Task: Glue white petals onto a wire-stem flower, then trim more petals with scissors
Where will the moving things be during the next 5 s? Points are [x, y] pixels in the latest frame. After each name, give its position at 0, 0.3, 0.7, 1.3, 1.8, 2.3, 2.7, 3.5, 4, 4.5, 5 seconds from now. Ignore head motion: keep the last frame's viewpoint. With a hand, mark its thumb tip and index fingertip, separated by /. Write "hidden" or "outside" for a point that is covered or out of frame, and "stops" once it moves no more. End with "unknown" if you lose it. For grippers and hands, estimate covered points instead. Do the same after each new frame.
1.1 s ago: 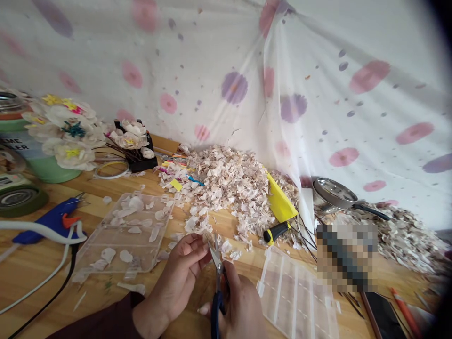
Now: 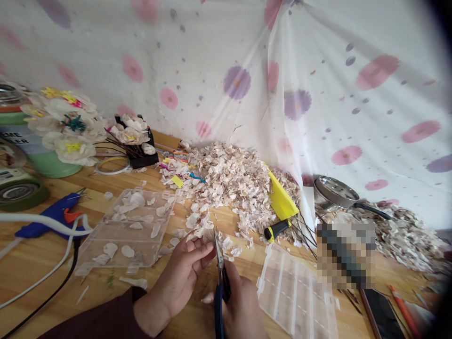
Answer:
blue-handled scissors: [220, 280] [221, 280] [233, 276] [253, 271] [261, 267] [243, 273] [223, 280] stops
white papery petal piece: [208, 237] [208, 239] [214, 246] [226, 264] [227, 264] [212, 245] [208, 239] stops
left hand: [218, 243]/[212, 238] [216, 244]/[207, 242] [214, 241]/[210, 242] [231, 267]/[231, 271] [230, 265]/[227, 268] [221, 243]/[213, 244] [214, 240]/[210, 241] [216, 242]/[210, 248] [213, 241]/[206, 250] [214, 241]/[208, 250] [214, 241]/[211, 246]
right hand: [204, 286]/[211, 276] [210, 286]/[212, 275] [217, 283]/[221, 277] [232, 269]/[245, 255] [242, 259]/[252, 252] [231, 273]/[233, 263] [209, 298]/[219, 282] [207, 298]/[214, 285] [207, 298]/[214, 286] [207, 296]/[214, 290] [207, 294]/[208, 274]

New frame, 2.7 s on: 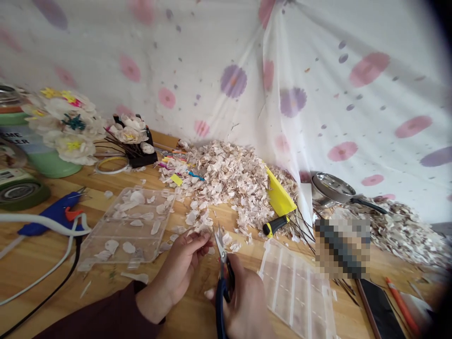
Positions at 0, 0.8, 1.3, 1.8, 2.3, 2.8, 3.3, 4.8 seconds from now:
blue-handled scissors: [222, 273] [220, 275] [219, 275] [220, 274] [220, 274] [225, 274] [244, 266] [256, 265]
white papery petal piece: [207, 234] [205, 237] [206, 238] [206, 237] [207, 236] [210, 240] [217, 282] [227, 269]
left hand: [213, 234]/[209, 235] [214, 236]/[209, 242] [212, 235]/[205, 243] [213, 235]/[207, 243] [213, 235]/[210, 239] [214, 235]/[209, 239] [230, 264]/[230, 273] [226, 261]/[226, 258]
right hand: [209, 290]/[219, 275] [206, 290]/[213, 277] [207, 289]/[214, 278] [207, 288]/[214, 282] [207, 286]/[208, 268] [212, 277]/[214, 263] [233, 261]/[229, 261] [234, 263]/[243, 252]

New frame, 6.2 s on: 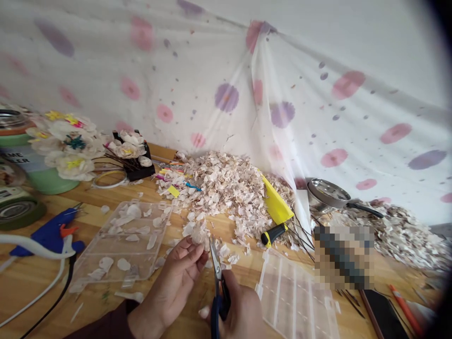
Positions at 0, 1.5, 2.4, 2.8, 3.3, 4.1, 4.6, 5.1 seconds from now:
right hand: [201, 306]/[213, 295] [204, 299]/[212, 289] [204, 300]/[210, 288] [202, 298]/[208, 283] [207, 295]/[209, 286] [211, 308]/[218, 293] [201, 305]/[212, 293] [208, 300]/[211, 288]

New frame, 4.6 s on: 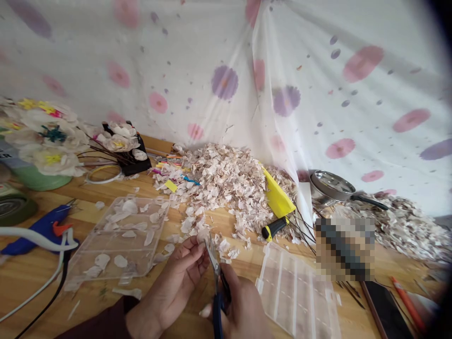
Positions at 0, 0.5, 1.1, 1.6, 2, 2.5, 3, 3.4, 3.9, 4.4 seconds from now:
blue-handled scissors: [218, 283] [217, 283] [224, 282] [220, 290] stops
left hand: [208, 245]/[205, 238] [208, 246]/[206, 238] [204, 246]/[200, 241] [203, 246]/[201, 245] [209, 249]/[205, 249] [208, 250]/[204, 252] [206, 250]/[203, 249] [205, 249]/[202, 248] [206, 248]/[202, 246] [204, 242]/[200, 245]
right hand: [199, 304]/[210, 290] [206, 297]/[210, 284] [208, 293]/[215, 286] [207, 313]/[210, 296] [213, 311]/[207, 290] [220, 314]/[212, 284] [218, 310]/[211, 287] [217, 307]/[209, 284] [211, 306]/[209, 303] [207, 306]/[207, 299]

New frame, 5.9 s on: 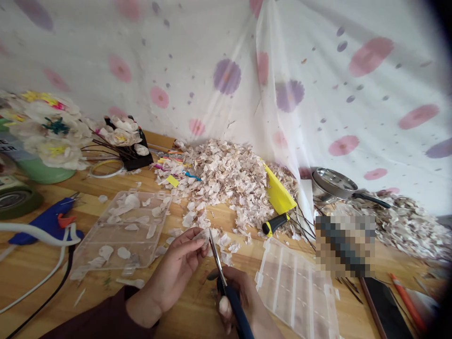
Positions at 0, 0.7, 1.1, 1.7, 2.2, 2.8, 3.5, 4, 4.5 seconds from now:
blue-handled scissors: [225, 284] [226, 280] [225, 276] [222, 282] [223, 284] [222, 283] [227, 274] [251, 259] [260, 263]
white papery petal piece: [206, 234] [207, 233] [204, 229] [197, 226] [201, 234] [201, 234] [200, 231] [228, 259] [224, 259]
left hand: [207, 240]/[205, 233] [207, 238]/[202, 244] [205, 235]/[200, 235] [199, 228]/[190, 225] [204, 234]/[200, 226] [205, 235]/[200, 229] [204, 234]/[201, 227] [227, 260]/[224, 243] [219, 251]/[220, 249]
right hand: [219, 301]/[210, 277] [216, 292]/[211, 276] [216, 290]/[211, 276] [215, 296]/[208, 284] [216, 300]/[209, 275] [217, 295]/[209, 276] [221, 284]/[212, 276] [232, 261]/[240, 249] [237, 264]/[247, 252]

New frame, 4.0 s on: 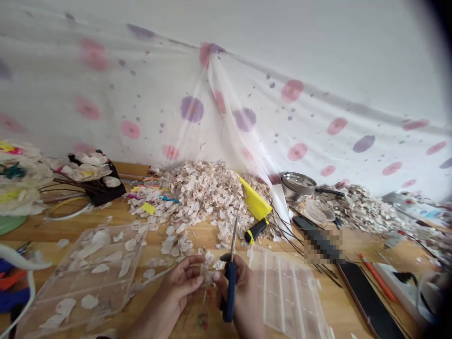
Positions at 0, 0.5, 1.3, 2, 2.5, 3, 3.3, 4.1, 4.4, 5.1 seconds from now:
blue-handled scissors: [230, 268] [238, 269] [224, 284] [200, 295] [196, 294] [195, 296] [196, 293] [199, 286] [200, 290] [195, 304]
white papery petal piece: [208, 274] [203, 274] [200, 276] [170, 257] [172, 260] [171, 259] [172, 258] stops
left hand: [205, 275]/[203, 260] [196, 267]/[199, 266] [194, 276]/[190, 275] [170, 263]/[167, 255] [172, 267]/[172, 256] [177, 271]/[175, 258] [177, 270]/[175, 258] [178, 262]/[174, 254] stops
right hand: [210, 274]/[220, 262] [215, 275]/[226, 262] [206, 287]/[213, 277] [182, 330]/[194, 298] [196, 311]/[192, 290] [187, 315]/[188, 291] [189, 314]/[189, 289] [187, 309]/[192, 291] [183, 317]/[193, 295] outside/[190, 313]

